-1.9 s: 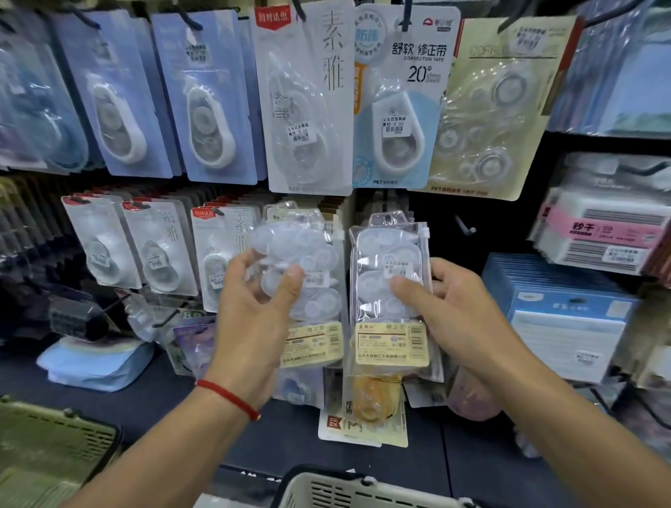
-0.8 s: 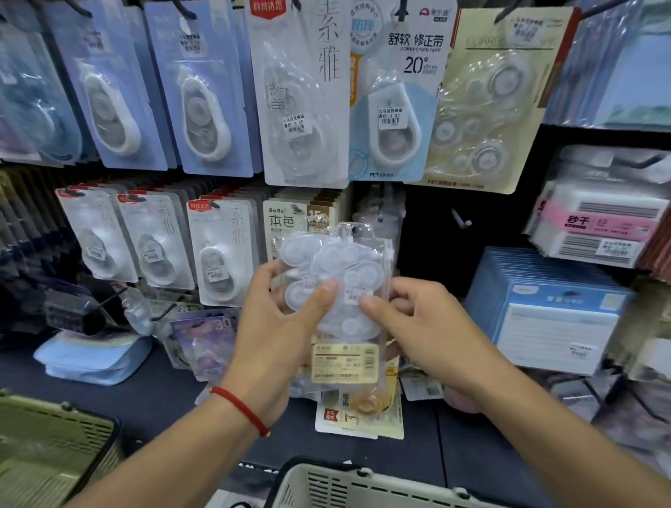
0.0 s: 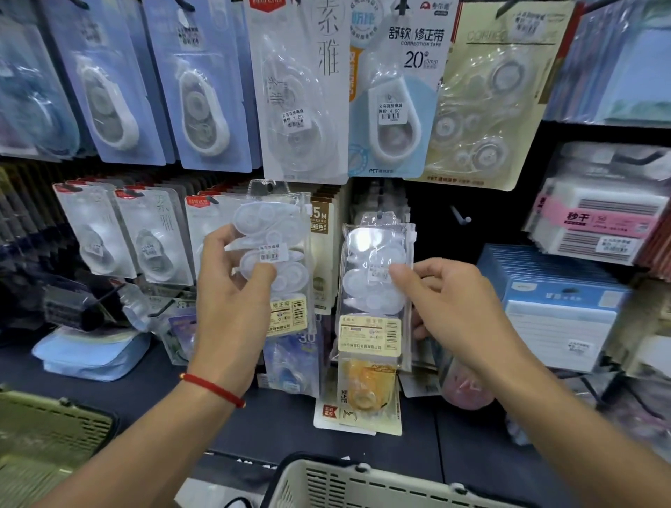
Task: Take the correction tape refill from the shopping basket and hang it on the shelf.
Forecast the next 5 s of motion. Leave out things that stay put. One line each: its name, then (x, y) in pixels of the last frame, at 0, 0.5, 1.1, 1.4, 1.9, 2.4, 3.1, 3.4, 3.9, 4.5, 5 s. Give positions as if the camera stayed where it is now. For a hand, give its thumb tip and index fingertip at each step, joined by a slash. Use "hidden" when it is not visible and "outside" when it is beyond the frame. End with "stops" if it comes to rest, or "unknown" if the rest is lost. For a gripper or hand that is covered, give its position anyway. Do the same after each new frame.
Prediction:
clear correction tape refill pack: (273, 262) (368, 283) (374, 288) (372, 253) (384, 226) (379, 243) hidden hidden hidden hidden hidden
left hand: (267, 263)/(255, 225) (342, 308)/(330, 249) (340, 307)/(336, 262) (303, 309)/(312, 243) (300, 317)/(313, 245) outside outside outside outside outside outside
right hand: (392, 265)/(399, 284) (385, 275)/(392, 302) (392, 277)/(398, 293) (370, 312)/(356, 265) (386, 284)/(374, 232) outside outside outside outside outside outside

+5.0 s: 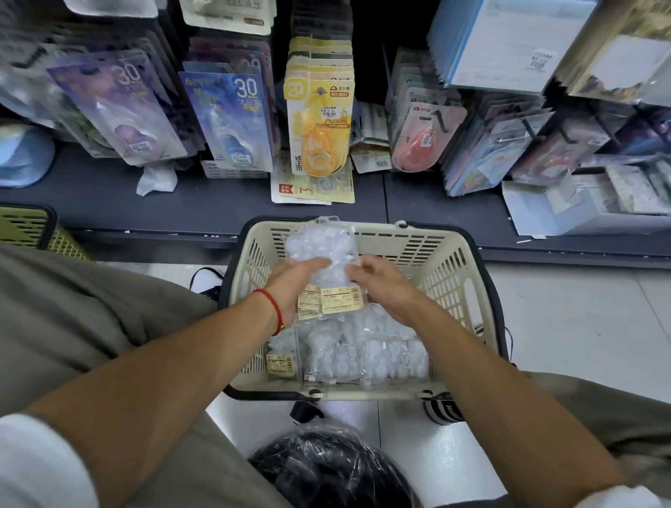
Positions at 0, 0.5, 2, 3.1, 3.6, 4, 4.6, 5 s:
clear correction tape refill pack: (333, 270) (327, 268) outside outside outside outside hidden hidden
clear correction tape refill pack: hidden (406, 352) outside outside hidden hidden hidden hidden
left hand: (332, 264)/(321, 266) (328, 273)/(302, 256) outside outside outside outside outside outside
right hand: (346, 265)/(344, 271) (401, 359)/(404, 345) outside outside outside outside outside outside

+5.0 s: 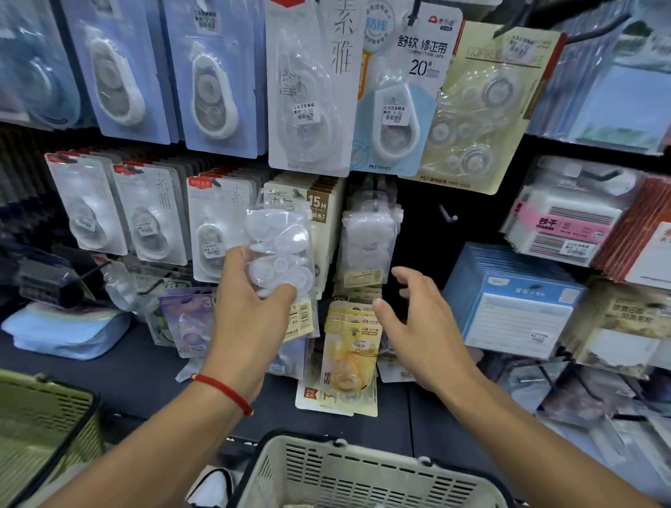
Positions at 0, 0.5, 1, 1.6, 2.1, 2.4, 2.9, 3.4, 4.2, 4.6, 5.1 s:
clear correction tape refill pack: (282, 270) (367, 275) (358, 261) (362, 232) (358, 303) stops
left hand: (289, 287)/(280, 255) (345, 303)/(335, 265) (302, 298)/(313, 250) (288, 313)/(315, 257) outside outside/(279, 492) outside (300, 507)/(306, 499) outside outside/(323, 505) outside/(313, 494)
right hand: (375, 295)/(390, 264) (385, 255)/(370, 274) (365, 297)/(364, 256) (373, 286)/(361, 243) outside outside outside (420, 502)/(400, 507) outside outside outside

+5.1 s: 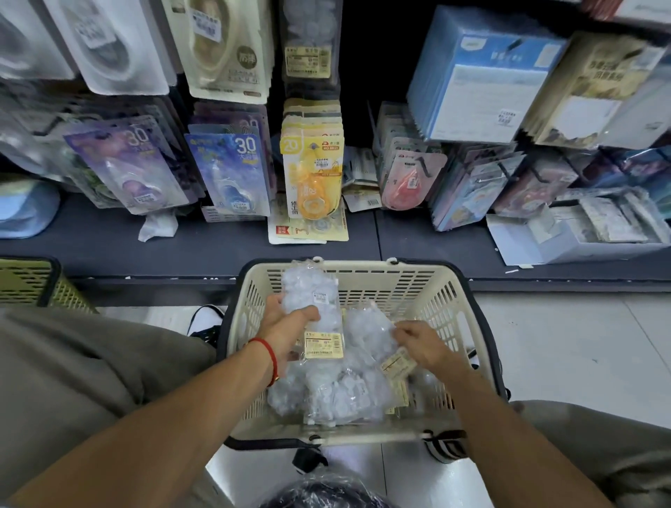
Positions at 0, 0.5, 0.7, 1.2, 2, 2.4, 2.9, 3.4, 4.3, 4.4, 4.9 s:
clear correction tape refill pack: hidden hidden hidden hidden hidden hidden hidden hidden outside outside (277, 41)
clear correction tape refill pack: hidden hidden hidden hidden hidden hidden outside outside (313, 6) (312, 2) hidden
clear correction tape refill pack: (318, 312) (316, 191) (297, 85) outside outside (284, 38) (324, 28) (315, 23) hidden hidden hidden
clear correction tape refill pack: (380, 338) (375, 178) (368, 94) (351, 43) (314, 32) hidden hidden hidden hidden hidden hidden
left hand: (315, 313)/(299, 296) (329, 196)/(304, 156) (337, 95)/(312, 61) outside outside (288, 59)/outside outside outside outside outside (260, 37)/outside
right hand: (392, 331)/(390, 343) (381, 170)/(372, 188) (373, 70)/(363, 105) (360, 20)/(356, 42) (331, 1)/(320, 25) (296, 33)/(299, 48) (341, 2)/(335, 33) (340, 44)/(348, 23) outside outside (309, 14)/(301, 39)

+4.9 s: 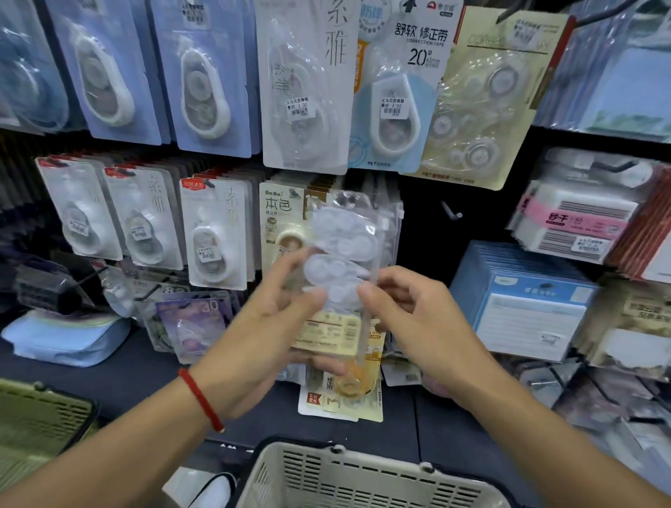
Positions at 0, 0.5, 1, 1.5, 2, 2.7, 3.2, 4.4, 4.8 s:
clear correction tape refill pack: (338, 281) (366, 276) (364, 250) (369, 247) (362, 279) stops
left hand: (324, 293)/(329, 252) (329, 301)/(330, 257) (301, 313)/(316, 266) (298, 349)/(321, 300) outside outside outside/(291, 499) outside/(271, 468) outside
right hand: (365, 280)/(356, 287) (395, 260)/(379, 279) (360, 304)/(359, 262) (382, 314)/(368, 285) outside outside outside outside outside

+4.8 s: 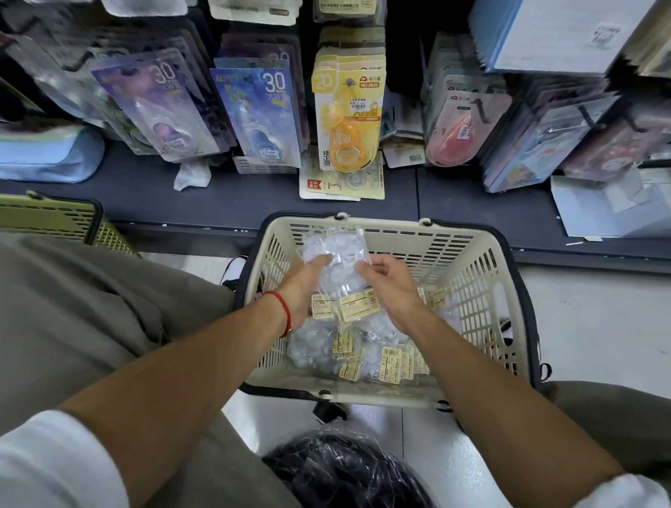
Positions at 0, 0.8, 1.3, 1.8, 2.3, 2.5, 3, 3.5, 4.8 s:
clear correction tape refill pack: (346, 274) (303, 277) (353, 203) outside outside outside outside outside hidden
clear correction tape refill pack: hidden (385, 307) (433, 176) (399, 1) outside outside outside hidden hidden
left hand: (336, 263)/(323, 270) (308, 280)/(284, 250) (347, 185)/(315, 159) outside unknown
right hand: (356, 266)/(356, 267) (377, 325)/(385, 295) (445, 205)/(434, 178) (387, 26)/(396, 3) outside outside outside outside outside

